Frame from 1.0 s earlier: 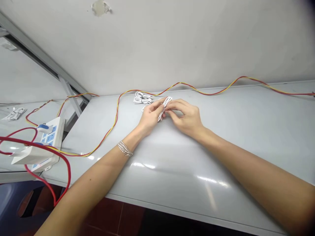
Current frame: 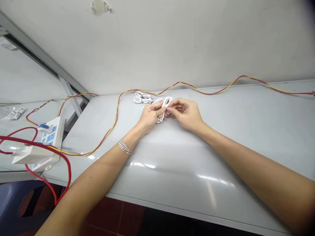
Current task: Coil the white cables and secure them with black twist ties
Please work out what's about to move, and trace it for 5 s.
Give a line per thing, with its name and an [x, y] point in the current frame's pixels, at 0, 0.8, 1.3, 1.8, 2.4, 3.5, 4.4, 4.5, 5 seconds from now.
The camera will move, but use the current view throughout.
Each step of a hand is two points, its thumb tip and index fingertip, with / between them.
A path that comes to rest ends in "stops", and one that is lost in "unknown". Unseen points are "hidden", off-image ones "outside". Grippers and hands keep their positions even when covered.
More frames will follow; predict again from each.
left hand: [170, 108]/[171, 106] [167, 108]/[168, 109] [167, 107]/[166, 110] [169, 109]/[169, 107] [168, 105]/[168, 105] [169, 105]/[168, 101] [169, 104]/[168, 101] [170, 106]/[168, 102] [165, 104]/[165, 100]

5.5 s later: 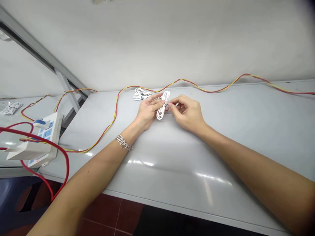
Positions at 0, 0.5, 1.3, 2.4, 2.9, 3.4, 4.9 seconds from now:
coiled white cable: [163, 105] [167, 103] [169, 99] [179, 100] stops
coiled white cable: hidden hidden [150, 97] [163, 101] [162, 103] [170, 106] [169, 108]
left hand: [167, 102]/[164, 95] [172, 108]/[168, 98] [156, 100]/[154, 93] [169, 104]/[163, 99] [170, 106]/[161, 93] [170, 108]/[172, 103] [156, 111]/[160, 114]
right hand: [170, 105]/[168, 108] [169, 104]/[169, 107] [173, 104]/[171, 100] [180, 116]/[181, 119] [171, 107]/[168, 110] [176, 104]/[171, 107] [175, 106]/[170, 106]

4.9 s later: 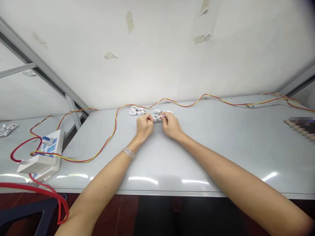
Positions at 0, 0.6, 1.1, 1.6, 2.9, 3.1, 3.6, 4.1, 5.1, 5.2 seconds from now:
left hand: [148, 121]/[151, 123] [149, 121]/[149, 123] [147, 120]/[147, 122] [144, 113]/[145, 122] [155, 118]/[155, 115] [157, 118]/[156, 115] [155, 115]/[155, 115] [153, 115]/[152, 117] [155, 115]/[155, 117] [155, 115]/[156, 117]
right hand: [162, 117]/[158, 117] [163, 115]/[159, 115] [164, 115]/[160, 115] [164, 113]/[161, 114] [163, 115]/[160, 115] [163, 115]/[159, 114] [162, 115]/[159, 114] [161, 116]/[158, 114] [156, 120]/[158, 113] [156, 121]/[157, 113]

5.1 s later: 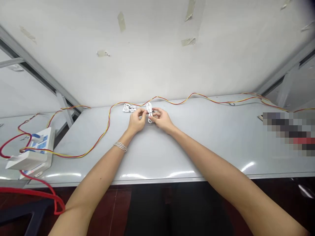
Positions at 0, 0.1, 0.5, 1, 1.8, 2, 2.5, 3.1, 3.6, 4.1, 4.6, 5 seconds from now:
left hand: [147, 112]/[147, 114] [148, 112]/[148, 114] [148, 113]/[149, 116] [148, 114]/[149, 116] [149, 111]/[148, 115] [150, 111]/[148, 115] [150, 113]/[149, 116] [152, 114]/[150, 116] [151, 114]/[149, 120] [151, 116]/[150, 116] [150, 118]/[151, 117] [152, 121]/[148, 125]
right hand: [148, 117]/[150, 110] [149, 118]/[150, 111] [153, 110]/[153, 113] [150, 118]/[152, 106] [150, 116]/[150, 108] [152, 114]/[151, 109] [151, 116]/[151, 106] [152, 117]/[153, 104] [151, 118]/[152, 105] [152, 117]/[154, 101] [152, 117]/[150, 108] [151, 121]/[144, 114]

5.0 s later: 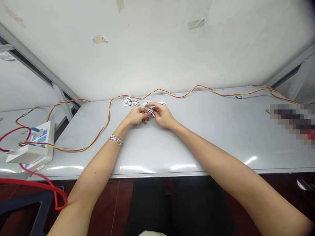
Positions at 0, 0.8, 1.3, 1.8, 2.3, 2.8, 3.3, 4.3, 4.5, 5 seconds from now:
coiled white cable: [150, 110] [154, 110] [155, 110] [154, 111] [153, 109] [154, 108] [155, 109] [152, 108] [153, 107] [158, 105]
left hand: [153, 114]/[150, 119] [154, 113]/[152, 115] [153, 111]/[152, 110] [152, 111]/[152, 113] [154, 109]/[152, 114] [155, 109]/[152, 114] [151, 107]/[150, 112] stops
right hand: [153, 114]/[145, 107] [154, 113]/[153, 102] [155, 112]/[156, 100] [154, 113]/[153, 102] [155, 112]/[154, 99] [155, 112]/[151, 107] [157, 109]/[153, 108] [150, 112]/[148, 110] [151, 109]/[151, 112] [154, 103]/[154, 107]

